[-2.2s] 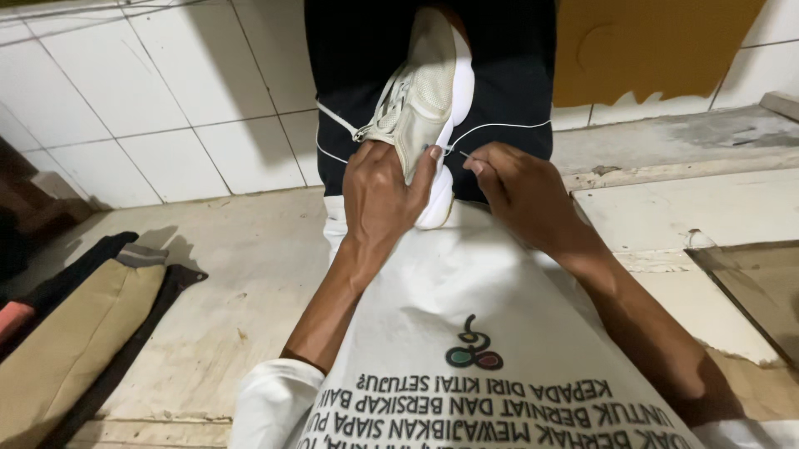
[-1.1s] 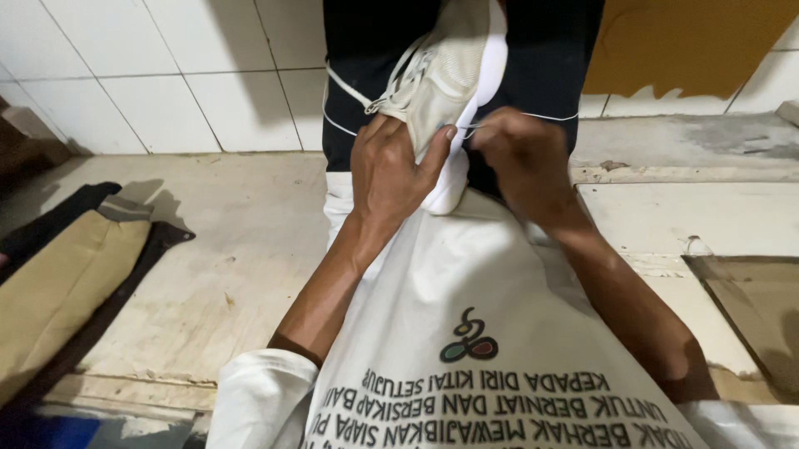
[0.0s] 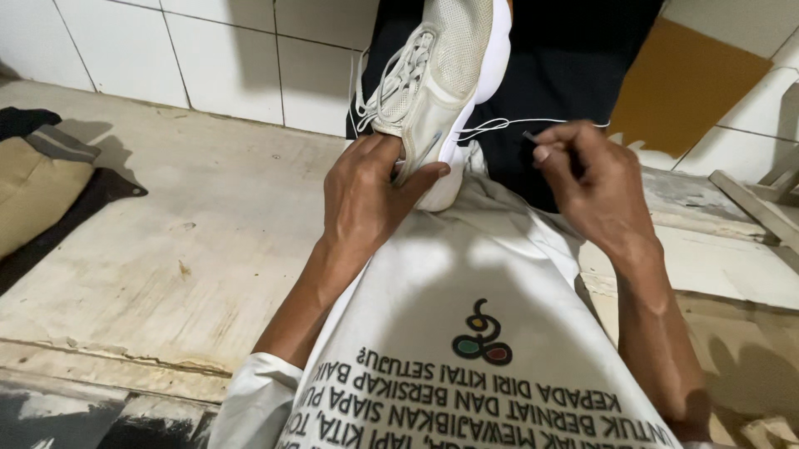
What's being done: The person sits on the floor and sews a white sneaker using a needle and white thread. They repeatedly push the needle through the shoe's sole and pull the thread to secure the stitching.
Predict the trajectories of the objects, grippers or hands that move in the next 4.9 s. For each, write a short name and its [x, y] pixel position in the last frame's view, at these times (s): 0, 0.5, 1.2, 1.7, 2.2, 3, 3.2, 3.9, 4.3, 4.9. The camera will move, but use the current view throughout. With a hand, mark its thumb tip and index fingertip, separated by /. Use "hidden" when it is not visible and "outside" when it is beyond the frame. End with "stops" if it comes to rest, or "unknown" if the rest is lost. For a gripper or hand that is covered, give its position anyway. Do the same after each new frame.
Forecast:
white sneaker: [441, 85] [445, 81] [456, 56] [434, 104] [445, 115] [438, 100] [421, 104] [410, 114] [391, 111] [385, 111]
stitching needle with dark handle: [534, 140] [517, 135] hidden hidden hidden hidden hidden hidden hidden hidden
white sewing thread: [499, 123] [474, 132] [477, 128] [584, 106] [550, 152] [480, 128] [447, 94] [335, 141] [340, 93] [409, 83]
left hand: [445, 181]/[399, 184] [445, 174]/[407, 181] [434, 161]/[429, 164] [432, 174]/[429, 158] [441, 182]/[414, 184] [433, 172]/[419, 169] [425, 172]/[401, 160] [298, 145]/[304, 165] [299, 61]/[301, 76] [338, 62]/[324, 67]
right hand: [543, 161]/[539, 146] [489, 146]/[485, 145] [480, 137]/[486, 124] [747, 91]/[746, 92] outside [497, 133]/[503, 119] [452, 89]/[469, 92] [445, 76]/[459, 84] [417, 73]/[426, 81] [414, 79]/[424, 90]

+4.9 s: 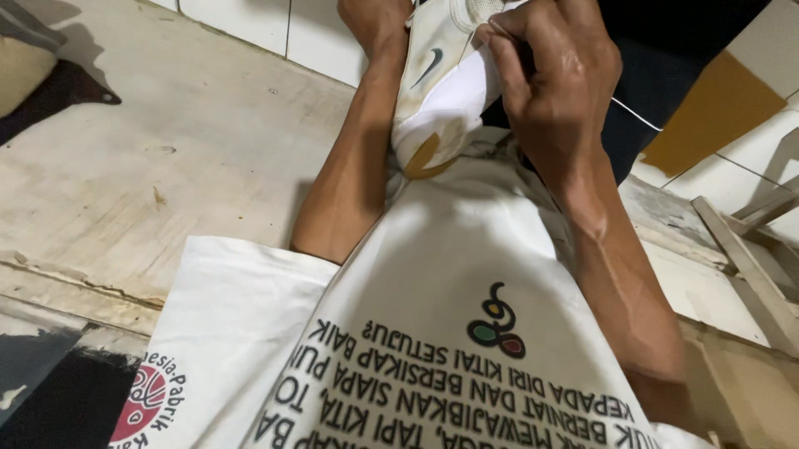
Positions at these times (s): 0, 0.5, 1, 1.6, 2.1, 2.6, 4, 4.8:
white sneaker: [449, 60] [481, 68] [516, 57] [515, 37] [522, 52] [521, 55] [530, 68] [537, 67]
stitching needle with dark handle: hidden [573, 61] [612, 60] [743, 154] [557, 131] [534, 131] [537, 135] [547, 122]
white sewing thread: [472, 35] [401, 57] [575, 43] [652, 100] stops
left hand: outside [374, 20]/[365, 42] [494, 108]/[459, 105] [489, 119]/[462, 125] [497, 132]/[484, 136] [500, 130]/[463, 136] [512, 143]/[506, 126] [503, 138]/[461, 148]
right hand: [495, 29]/[502, 45] [539, 48]/[554, 65] [571, 37]/[585, 47] [721, 152]/[763, 119] [564, 155]/[560, 115] [536, 148]/[534, 109] [548, 169]/[541, 130] [539, 140]/[538, 139]

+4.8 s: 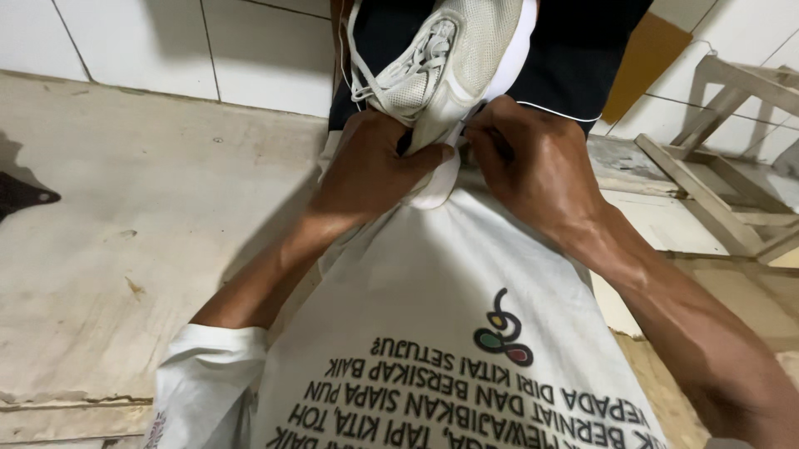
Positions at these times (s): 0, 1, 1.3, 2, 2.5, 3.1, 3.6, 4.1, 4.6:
white sneaker: [456, 81] [497, 104] [490, 106] [501, 117] [492, 116] [493, 115] [492, 115] [492, 114] [486, 104]
stitching needle with dark handle: [479, 127] [486, 152] [503, 144] [503, 143] [502, 135] [504, 131] [505, 132] [506, 134] [503, 122]
white sewing thread: [556, 112] [556, 112] [431, 131] [351, 93] [344, 78] [345, 78] [345, 77] [344, 76] [348, 69]
left hand: [444, 152]/[409, 170] [458, 178]/[428, 162] [389, 135]/[388, 126] [474, 141]/[454, 163] [465, 130]/[442, 148] [460, 130]/[448, 143] [458, 139]/[455, 149] [460, 130]/[452, 136] [466, 128]/[484, 117]
right hand: [477, 145]/[476, 145] [488, 163]/[495, 154] [504, 155]/[511, 143] [504, 159]/[507, 161] [504, 152]/[506, 159] [504, 148]/[507, 158] [503, 149]/[505, 154] [505, 149]/[506, 153] [517, 136]/[504, 139]

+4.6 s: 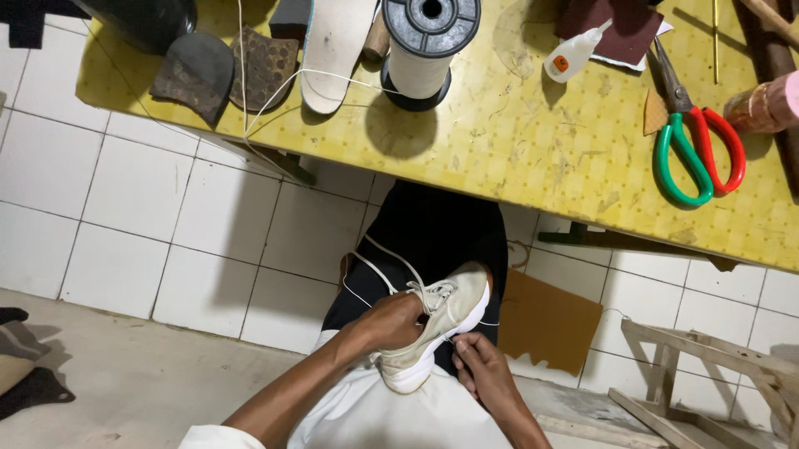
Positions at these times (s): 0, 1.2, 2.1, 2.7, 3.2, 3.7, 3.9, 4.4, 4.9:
white sewing thread: [355, 294] [364, 310] [383, 278] [353, 286] stops
left hand: [423, 333]/[435, 329] [329, 313]/[333, 315] [385, 330]/[380, 329] [407, 333]/[413, 335] [421, 329]/[413, 339] [420, 333]/[424, 341] [422, 333]/[413, 340] [419, 335]/[412, 341] [429, 333]/[416, 344]
right hand: [462, 350]/[454, 353] [457, 351]/[453, 353] [452, 350]/[454, 357] [451, 347]/[456, 356] [454, 346]/[455, 354] [445, 345]/[453, 355] stops

